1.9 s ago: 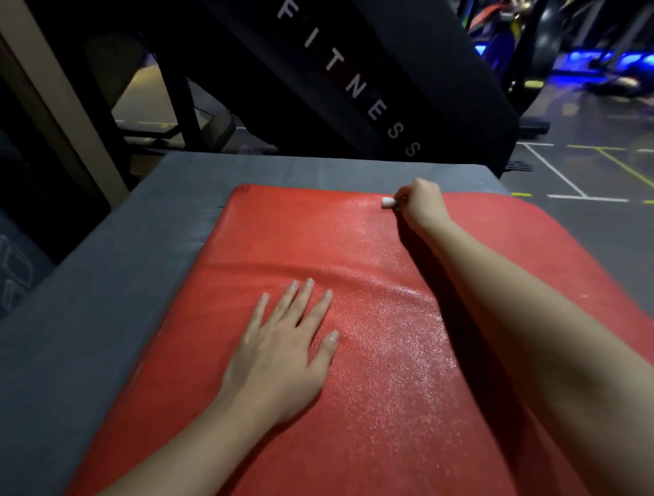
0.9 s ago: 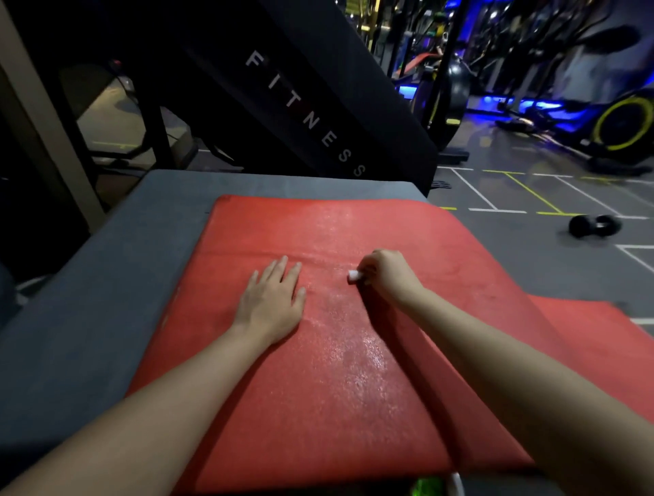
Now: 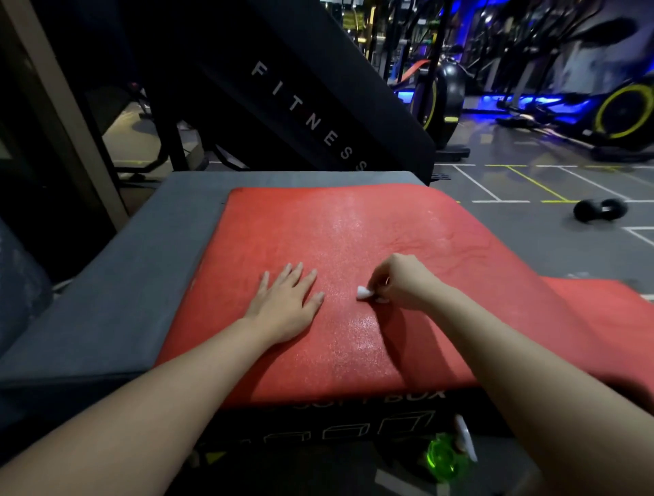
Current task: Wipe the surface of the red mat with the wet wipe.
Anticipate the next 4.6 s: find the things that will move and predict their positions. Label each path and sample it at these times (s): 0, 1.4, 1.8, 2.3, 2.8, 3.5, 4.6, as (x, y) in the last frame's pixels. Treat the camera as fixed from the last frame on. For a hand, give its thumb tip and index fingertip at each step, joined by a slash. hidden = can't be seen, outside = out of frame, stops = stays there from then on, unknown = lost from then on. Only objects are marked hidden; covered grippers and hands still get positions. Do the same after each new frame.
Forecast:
white wet wipe: (366, 292) (408, 386) (385, 314) (399, 338) (376, 272) (373, 258) (362, 209)
left hand: (321, 291)/(313, 266) (306, 297)/(299, 275) (305, 296)/(299, 276) (305, 292)/(295, 286) (304, 267)/(299, 264) (310, 260)/(308, 242) (309, 261)/(308, 243)
right hand: (380, 294)/(369, 291) (426, 386)/(415, 384) (398, 318)/(390, 310) (416, 336)/(404, 330) (388, 275)/(380, 267) (385, 253)/(379, 252) (368, 210)/(367, 210)

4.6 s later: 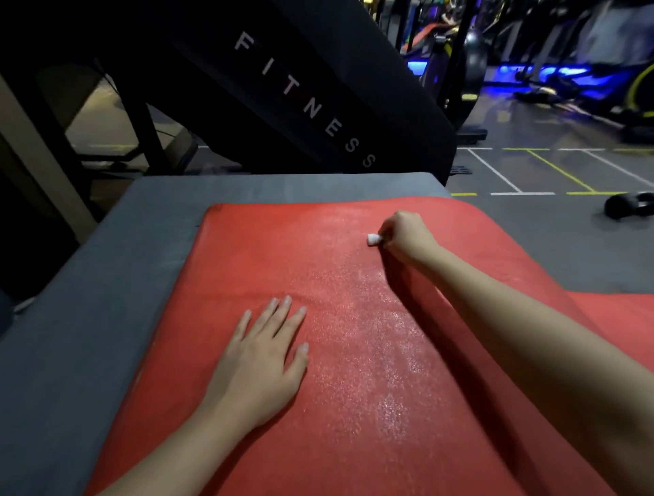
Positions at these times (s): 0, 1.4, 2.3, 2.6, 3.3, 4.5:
white wet wipe: (375, 240) (378, 222) (397, 280) (411, 311) (421, 354) outside
left hand: (304, 343)/(304, 303) (305, 339)/(305, 294) (305, 343)/(305, 297) (305, 343)/(303, 300) (303, 340)/(299, 302) outside/(442, 476)
right hand: (383, 242)/(382, 241) (389, 227)/(386, 223) (412, 286)/(410, 283) (426, 315)/(421, 310) (437, 365)/(436, 358) outside

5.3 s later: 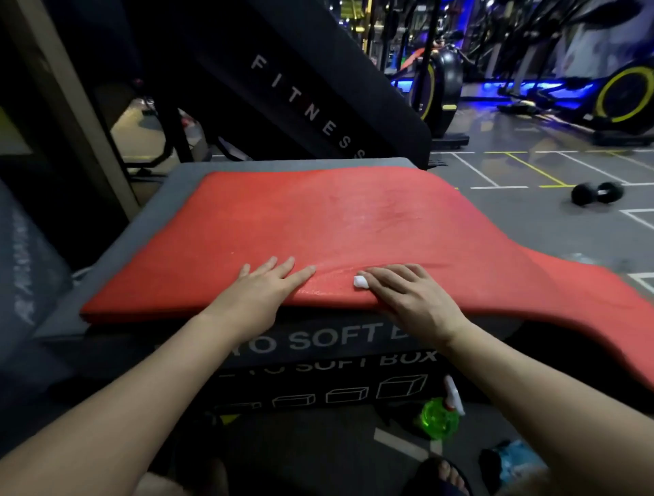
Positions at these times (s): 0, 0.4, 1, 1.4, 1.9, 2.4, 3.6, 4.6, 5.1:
white wet wipe: (361, 281) (335, 302) (339, 316) (331, 284) (331, 269) (330, 244) (318, 197) (319, 172) (325, 170)
red exercise mat: (373, 243) (366, 249) (333, 250) stops
left hand: (255, 296)/(312, 257) (243, 328)/(292, 284) (283, 279)/(279, 281) (284, 266)/(281, 265) (279, 235)/(276, 229) (294, 218)/(292, 205) stops
right hand: (379, 303)/(365, 273) (351, 338)/(335, 299) (348, 315)/(340, 309) (337, 282)/(332, 279) (338, 269)/(337, 270) (336, 246)/(335, 244) (322, 196)/(325, 198) (317, 174)/(323, 176) (325, 173)/(331, 169)

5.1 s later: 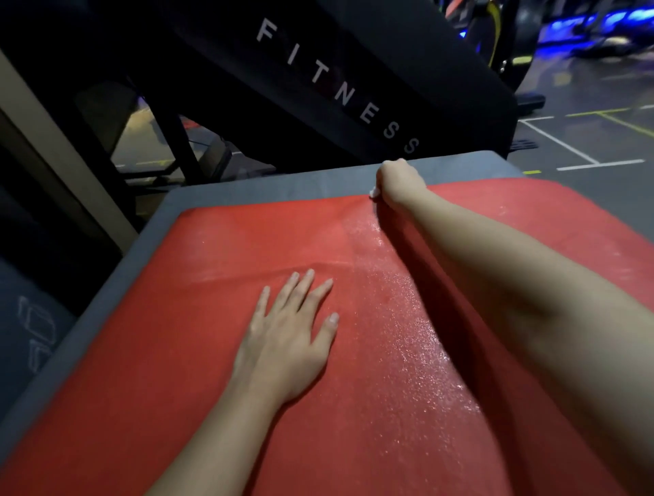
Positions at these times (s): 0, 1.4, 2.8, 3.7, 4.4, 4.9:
white wet wipe: (374, 192) (387, 233) (450, 445) outside outside outside
left hand: (334, 315)/(329, 274) (333, 312)/(328, 273) (333, 309)/(326, 277) outside/(368, 425) outside/(344, 460) outside/(338, 463)
right hand: (374, 198)/(384, 189) (392, 232)/(395, 231) (467, 446)/(457, 435) outside outside outside

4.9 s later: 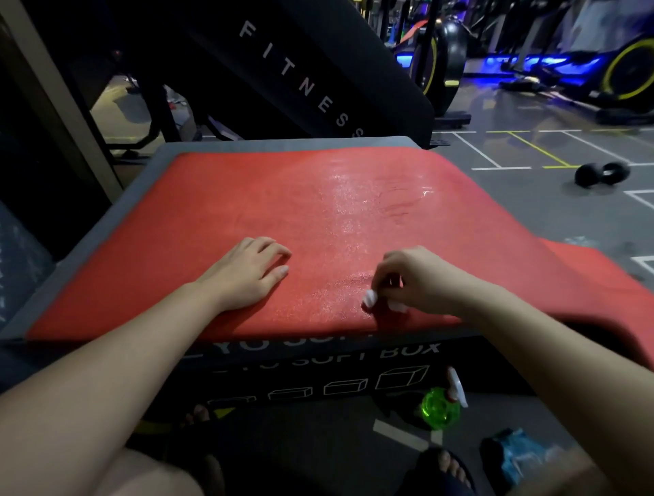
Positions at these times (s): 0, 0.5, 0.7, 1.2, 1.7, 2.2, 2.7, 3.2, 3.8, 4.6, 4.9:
white wet wipe: (371, 299) (380, 304) (370, 277) (370, 262) (353, 215) (348, 204) (349, 211) (347, 202) (342, 177) (339, 156) (338, 147)
left hand: (286, 268)/(288, 254) (291, 260)/(288, 253) (295, 249)/(283, 251) (298, 231)/(291, 217) (302, 209)/(293, 190) (307, 213)/(299, 194) (307, 213)/(299, 194) (310, 210)/(301, 193) stops
right hand: (384, 294)/(375, 294) (392, 301)/(387, 301) (375, 274)/(374, 273) (377, 261)/(376, 257) (360, 214)/(360, 216) (355, 201)/(353, 201) (355, 211)/(357, 211) (350, 200)/(355, 202) (346, 175)/(349, 178) (338, 156)/(347, 158) (336, 149)/(346, 151)

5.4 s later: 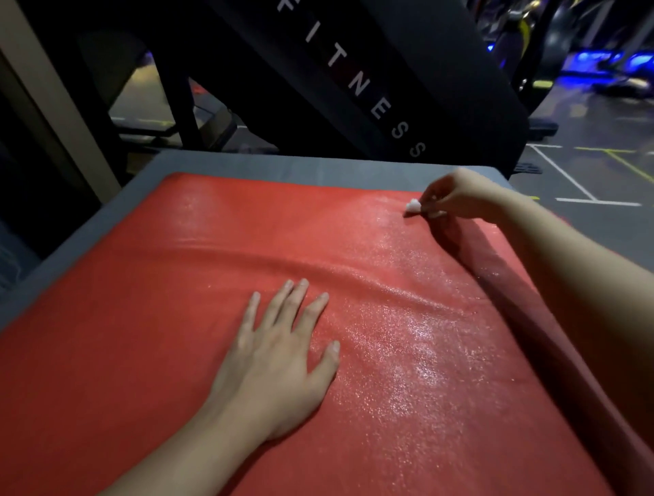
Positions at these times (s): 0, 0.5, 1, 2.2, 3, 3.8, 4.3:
white wet wipe: (414, 207) (422, 266) (434, 341) outside outside outside outside
red exercise mat: (353, 322) (353, 322) (353, 322) (353, 322) (353, 322) (409, 334) (376, 317)
left hand: (335, 341)/(326, 285) (334, 341)/(324, 285) (336, 339)/(324, 287) (314, 472)/(313, 396) outside outside outside
right hand: (426, 216)/(424, 208) (440, 271)/(434, 265) (460, 347)/(449, 346) outside outside outside outside

